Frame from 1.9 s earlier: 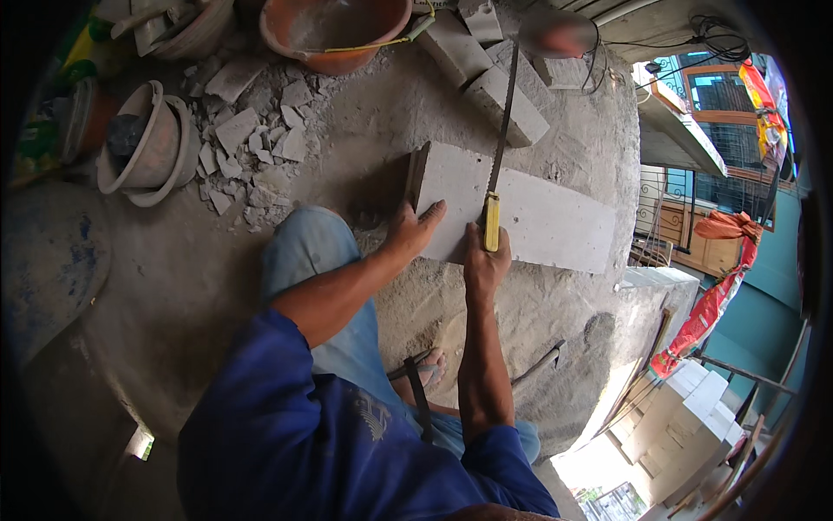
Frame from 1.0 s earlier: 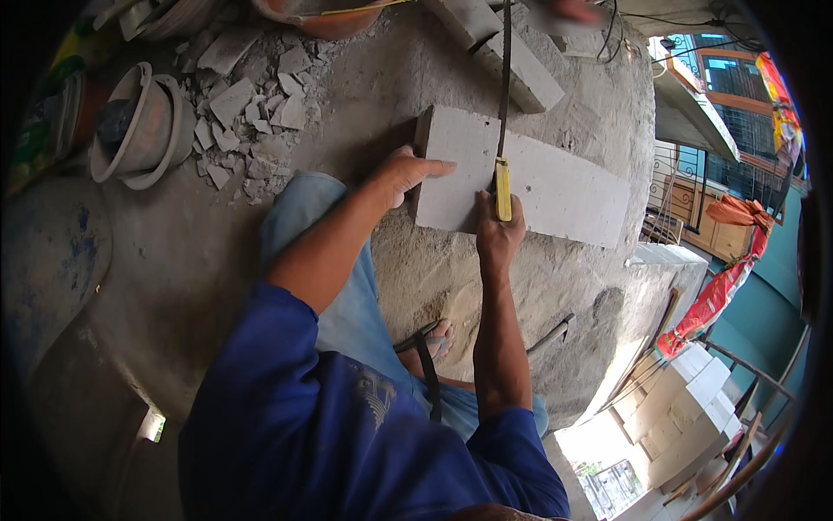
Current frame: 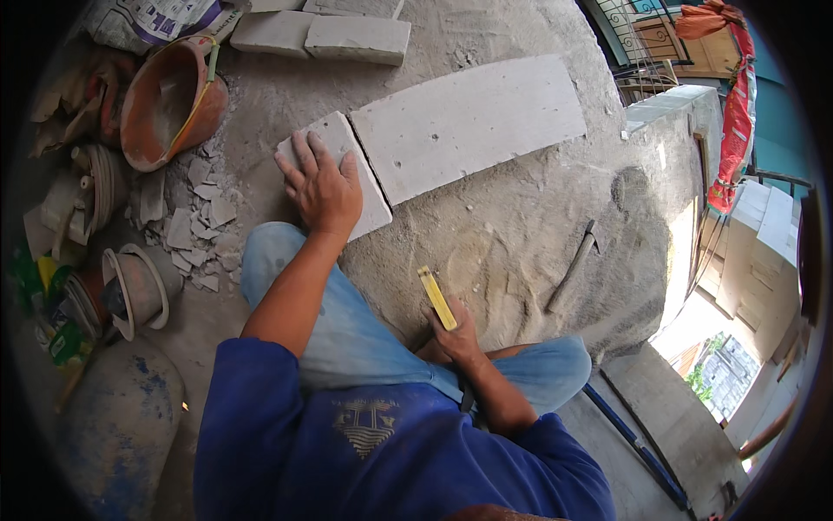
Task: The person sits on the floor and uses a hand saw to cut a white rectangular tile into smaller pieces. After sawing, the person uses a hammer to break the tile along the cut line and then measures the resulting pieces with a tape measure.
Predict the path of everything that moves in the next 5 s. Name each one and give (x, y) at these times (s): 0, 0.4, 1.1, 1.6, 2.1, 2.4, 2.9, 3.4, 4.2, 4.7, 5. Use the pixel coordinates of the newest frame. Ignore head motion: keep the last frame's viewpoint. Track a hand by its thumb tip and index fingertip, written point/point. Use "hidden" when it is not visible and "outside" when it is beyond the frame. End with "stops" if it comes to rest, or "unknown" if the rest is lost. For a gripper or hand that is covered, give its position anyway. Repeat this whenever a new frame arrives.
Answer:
hand saw with yellow handle: (416, 258) (411, 251) (407, 224) (400, 224) (403, 223) (428, 287) (430, 295) (428, 280) (432, 292) (419, 255) (431, 240)
right hand: (425, 306)/(438, 306) (427, 304)/(440, 302) (421, 279)/(432, 281) (416, 280)/(426, 280) (421, 287)/(430, 285) (432, 330)/(440, 329) (435, 332)/(441, 328) (442, 328)/(445, 322) (440, 330)/(442, 326) (430, 307)/(435, 304) (448, 305)/(456, 304)

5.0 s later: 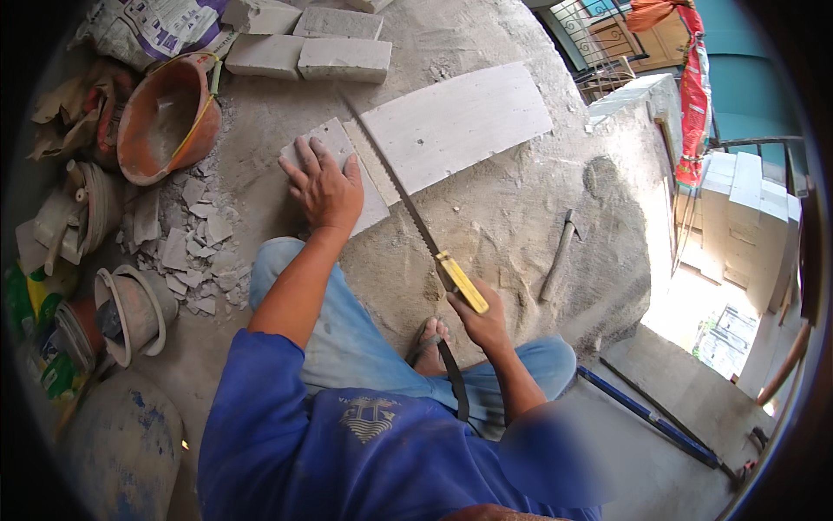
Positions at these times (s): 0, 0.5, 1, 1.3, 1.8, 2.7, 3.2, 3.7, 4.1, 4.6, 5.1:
hand saw with yellow handle: (427, 237) (529, 167) (509, 149) (510, 172) (462, 207) (424, 259) (426, 269) (426, 269) (421, 261) (395, 221) (391, 214)
long white concrete block: (440, 130) (440, 130) (440, 130) (440, 130) (440, 130) (424, 140) stops
small white concrete block piece: (338, 176) (335, 178) (320, 199) (268, 190) (234, 200) stops
left hand: (353, 159)/(312, 140) (374, 166)/(318, 138) (337, 184)/(279, 156) (274, 172)/(221, 152) (297, 163)/(256, 143) (359, 228)/(343, 166) (356, 223)/(342, 167) stops
right hand: (451, 295)/(458, 294) (532, 263)/(539, 263) (521, 217)/(518, 220) (524, 244)/(526, 240) (486, 279)/(493, 278) (440, 317)/(448, 309) (437, 316)/(444, 309) (435, 312)/(441, 307) (438, 310)/(443, 306) (415, 267)/(425, 244) (415, 268)/(419, 236)

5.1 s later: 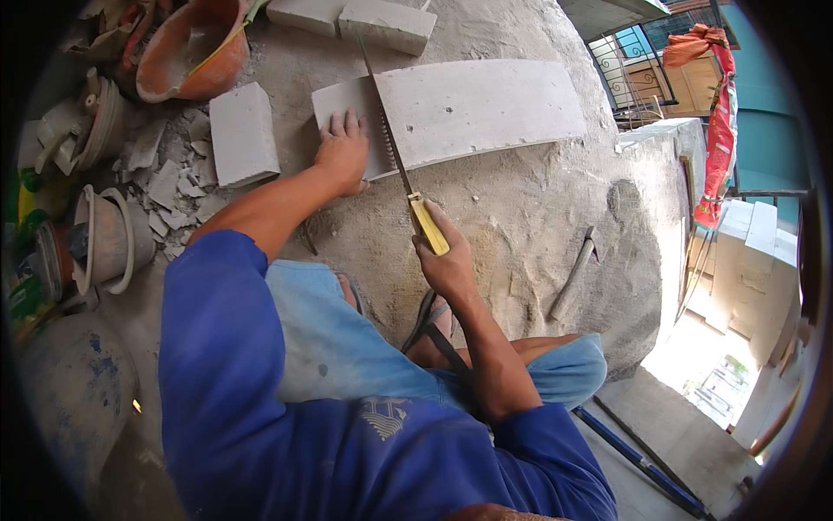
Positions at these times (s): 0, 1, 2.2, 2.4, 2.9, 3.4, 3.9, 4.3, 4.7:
hand saw with yellow handle: (404, 180) (394, 193) (466, 157) (456, 173) (475, 180) (478, 127) (489, 138) (503, 175) (516, 181)
long white concrete block: (450, 111) (445, 108) (424, 65) (412, 73) (432, 96) (439, 117) (437, 122) (453, 143) (468, 150)
left hand: (363, 184)/(359, 121) (350, 167)/(350, 106) (319, 104)/(339, 55) (331, 77)/(326, 41) (340, 74)/(321, 66) (347, 97)/(333, 106) (365, 102)/(360, 122) (382, 134)/(370, 161) (395, 189)/(380, 150)
right hand: (420, 246)/(431, 210) (401, 254)/(416, 217) (454, 230)/(481, 203) (448, 245)/(473, 218) (474, 253)/(494, 227) (458, 186)/(482, 171) (464, 196)/(488, 179) (470, 223)/(500, 211) (478, 225)/(503, 215)

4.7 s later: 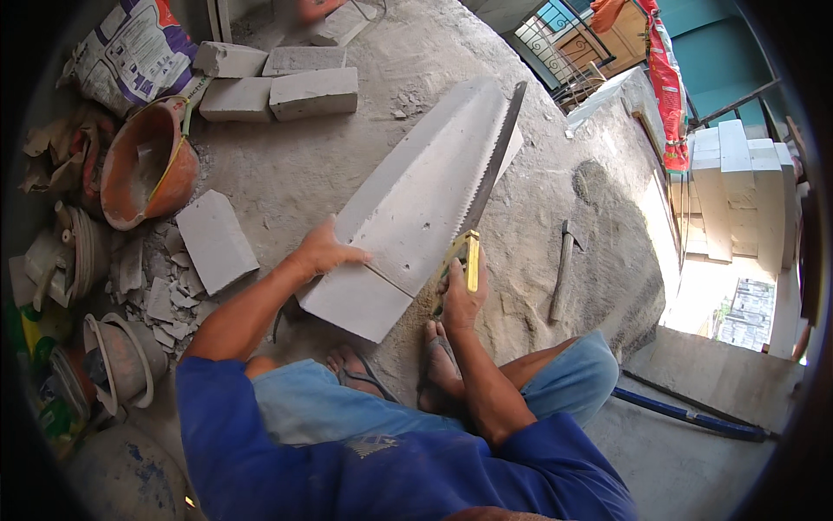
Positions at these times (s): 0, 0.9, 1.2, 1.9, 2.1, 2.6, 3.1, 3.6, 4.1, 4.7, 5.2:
hand saw with yellow handle: (476, 211) (498, 191) (518, 216) (495, 239) (439, 237) (370, 212) (397, 263) (405, 267) (356, 184) stops
long white concrete block: (416, 208) (419, 153) (420, 133) (413, 123) (426, 119) (415, 122) (413, 118) (411, 114) stops
left hand: (366, 257)/(343, 221) (367, 212)/(343, 152) (352, 187)/(341, 124) (367, 183)/(342, 122) (349, 196)/(322, 130) (321, 188)/(301, 128) unknown
right hand: (453, 265)/(474, 247) (493, 232)/(491, 236) (513, 261)/(513, 260) (480, 328)/(505, 296) (448, 323)/(468, 283) (393, 290)/(405, 252) (420, 340)/(429, 301) (429, 343)/(433, 304) (384, 254)/(387, 222) (382, 260)/(389, 229) (384, 250)/(388, 216)

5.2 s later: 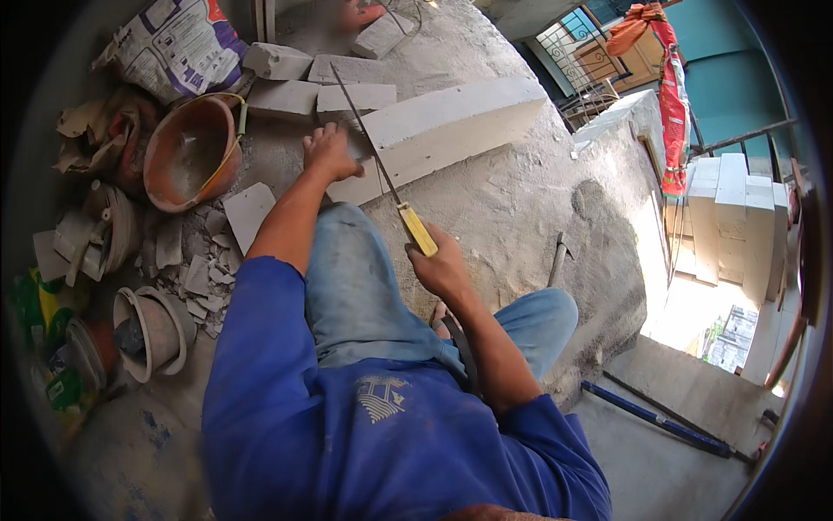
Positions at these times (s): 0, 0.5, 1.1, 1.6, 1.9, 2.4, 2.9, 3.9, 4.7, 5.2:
hand saw with yellow handle: (393, 191) (392, 194) (405, 237) (386, 183) (418, 258) (386, 182) (406, 241) (411, 245) (382, 175) (380, 176)
right hand: (411, 250)/(414, 224) (410, 252)/(413, 226) (423, 295)/(427, 267) (398, 237)/(406, 206) (431, 315)/(438, 280) (398, 239)/(411, 209) (431, 305)/(440, 271) (435, 309)/(446, 276) (402, 233)/(413, 204) (395, 228)/(408, 199)

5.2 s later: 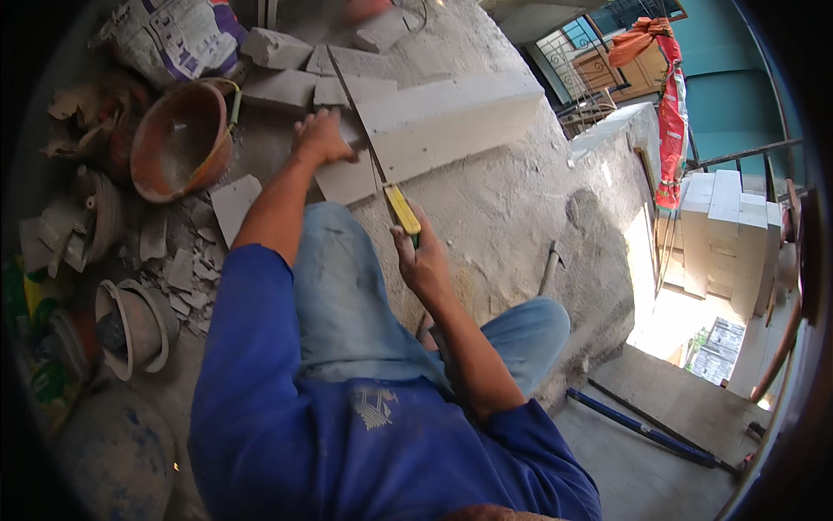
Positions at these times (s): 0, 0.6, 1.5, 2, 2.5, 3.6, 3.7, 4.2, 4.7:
hand saw with yellow handle: (383, 176) (421, 265) (414, 246) (427, 261) (429, 269) (391, 188) (403, 226) (401, 222) (413, 218)
left hand: (351, 160)/(333, 111) (355, 162)/(336, 113) (348, 160)/(331, 113) (354, 170)/(333, 118) (359, 176)/(338, 123) (360, 176)/(340, 122) (350, 171)/(330, 118) (352, 171)/(334, 117) (356, 187)/(340, 131)
right hand: (394, 231)/(410, 202) (433, 323)/(445, 290) (427, 288)/(432, 258) (445, 308)/(447, 274) (448, 318)/(448, 287) (413, 244)/(412, 224) (424, 282)/(424, 258) (420, 280)/(420, 252) (444, 296)/(450, 258)

